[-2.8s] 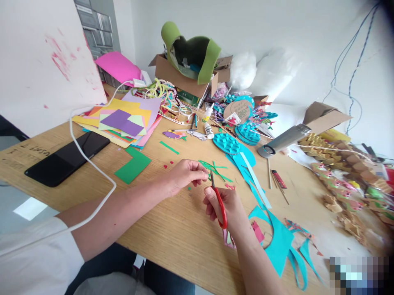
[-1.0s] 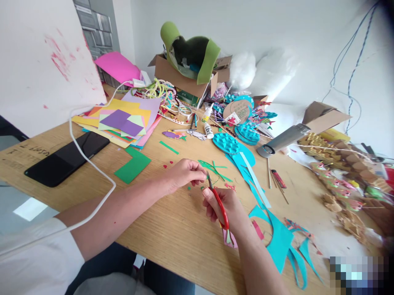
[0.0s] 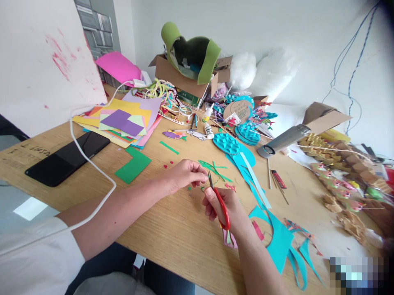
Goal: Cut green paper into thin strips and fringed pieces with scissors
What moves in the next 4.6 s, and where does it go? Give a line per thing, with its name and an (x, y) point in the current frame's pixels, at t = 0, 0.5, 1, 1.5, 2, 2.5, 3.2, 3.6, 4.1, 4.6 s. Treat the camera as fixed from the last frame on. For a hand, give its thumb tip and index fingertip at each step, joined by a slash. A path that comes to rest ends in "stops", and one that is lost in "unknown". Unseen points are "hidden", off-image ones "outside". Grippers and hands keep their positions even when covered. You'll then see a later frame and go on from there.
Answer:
red-handled scissors: (219, 201) (218, 201) (219, 201) (219, 201) (233, 190) (247, 188) (260, 187) (268, 188) (274, 192) (307, 199)
small green paper piece: (208, 176) (208, 176) (208, 176) (208, 176) (199, 174) hidden hidden hidden hidden hidden
left hand: (210, 179)/(207, 179) (210, 179)/(208, 179) (209, 179)/(208, 179) (209, 178)/(208, 178) (200, 176)/(198, 177) unknown
right hand: (203, 186)/(206, 208) (201, 187)/(206, 207) (202, 187)/(205, 206) (200, 187)/(206, 206) (218, 175)/(217, 194) (237, 170)/(229, 187) (256, 170)/(244, 186) (265, 172)/(249, 181) (272, 174)/(255, 181) (318, 181)/(282, 186)

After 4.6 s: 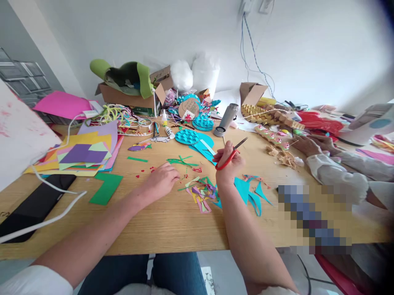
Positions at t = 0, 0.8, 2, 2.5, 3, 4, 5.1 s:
red-handled scissors: (230, 156) (240, 155) (185, 174) (188, 172) (248, 149) (230, 155) (184, 175)
long green paper strip: (137, 159) (148, 147) (162, 187) (169, 179) (222, 146) (210, 153) (169, 176)
left hand: (178, 178)/(180, 181) (147, 159)/(150, 158) (166, 182)/(167, 177) (167, 176)/(167, 175) unknown
right hand: (229, 142)/(218, 154) (243, 141)/(226, 150) (169, 174)/(174, 176) (175, 168)/(179, 173) (233, 140)/(234, 150) (219, 146)/(220, 155) (169, 172)/(174, 178)

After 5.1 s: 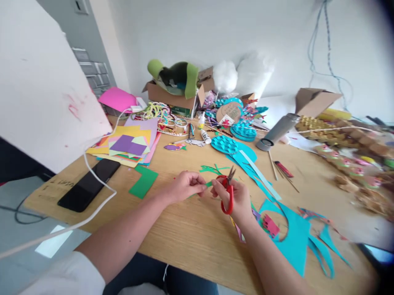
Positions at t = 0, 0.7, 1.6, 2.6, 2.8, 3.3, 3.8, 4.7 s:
red-handled scissors: (228, 190) (225, 194) (224, 193) (225, 191) (239, 187) (242, 185) (216, 197) (213, 201)
long green paper strip: (206, 186) (208, 184) (206, 187) (191, 178) (177, 168) (177, 165) (191, 184) (194, 193)
left hand: (209, 188)/(205, 189) (206, 187)/(206, 188) (209, 185)/(207, 190) (199, 171)/(198, 174) (186, 159)/(185, 162) (181, 157)/(179, 157) (199, 173)/(196, 174) (205, 181)/(202, 182)
right hand: (210, 183)/(214, 191) (213, 186)/(216, 190) (207, 185)/(211, 196) (216, 179)/(211, 190) (236, 174)/(222, 183) (245, 173)/(226, 178) (203, 187)/(207, 205) (197, 193)/(207, 210)

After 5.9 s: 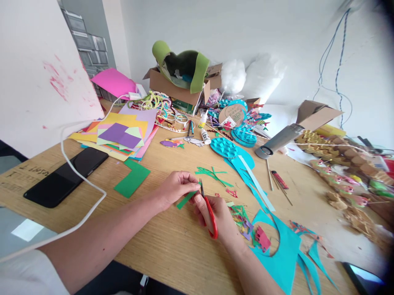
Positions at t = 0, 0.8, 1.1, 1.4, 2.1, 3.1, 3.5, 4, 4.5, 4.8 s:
long green paper strip: (187, 198) (183, 199) (184, 200) (185, 199) (183, 195) (190, 188) (190, 191) (190, 188) (190, 185) (190, 183)
left hand: (203, 187)/(199, 187) (201, 188)/(197, 188) (201, 188)/(197, 188) (201, 188)/(197, 189) (200, 189)/(198, 188) (196, 178)/(206, 186) (200, 188)/(197, 188) (200, 189)/(197, 190) (198, 188)/(194, 189) (195, 169)/(197, 180)
right hand: (192, 199)/(198, 217) (192, 199)/(203, 218) (192, 200)/(202, 218) (193, 199)/(202, 218) (193, 199)/(203, 218) (199, 193)/(202, 215) (191, 199)/(201, 218) (192, 200)/(200, 219) (191, 201)/(202, 220) (197, 193)/(201, 216)

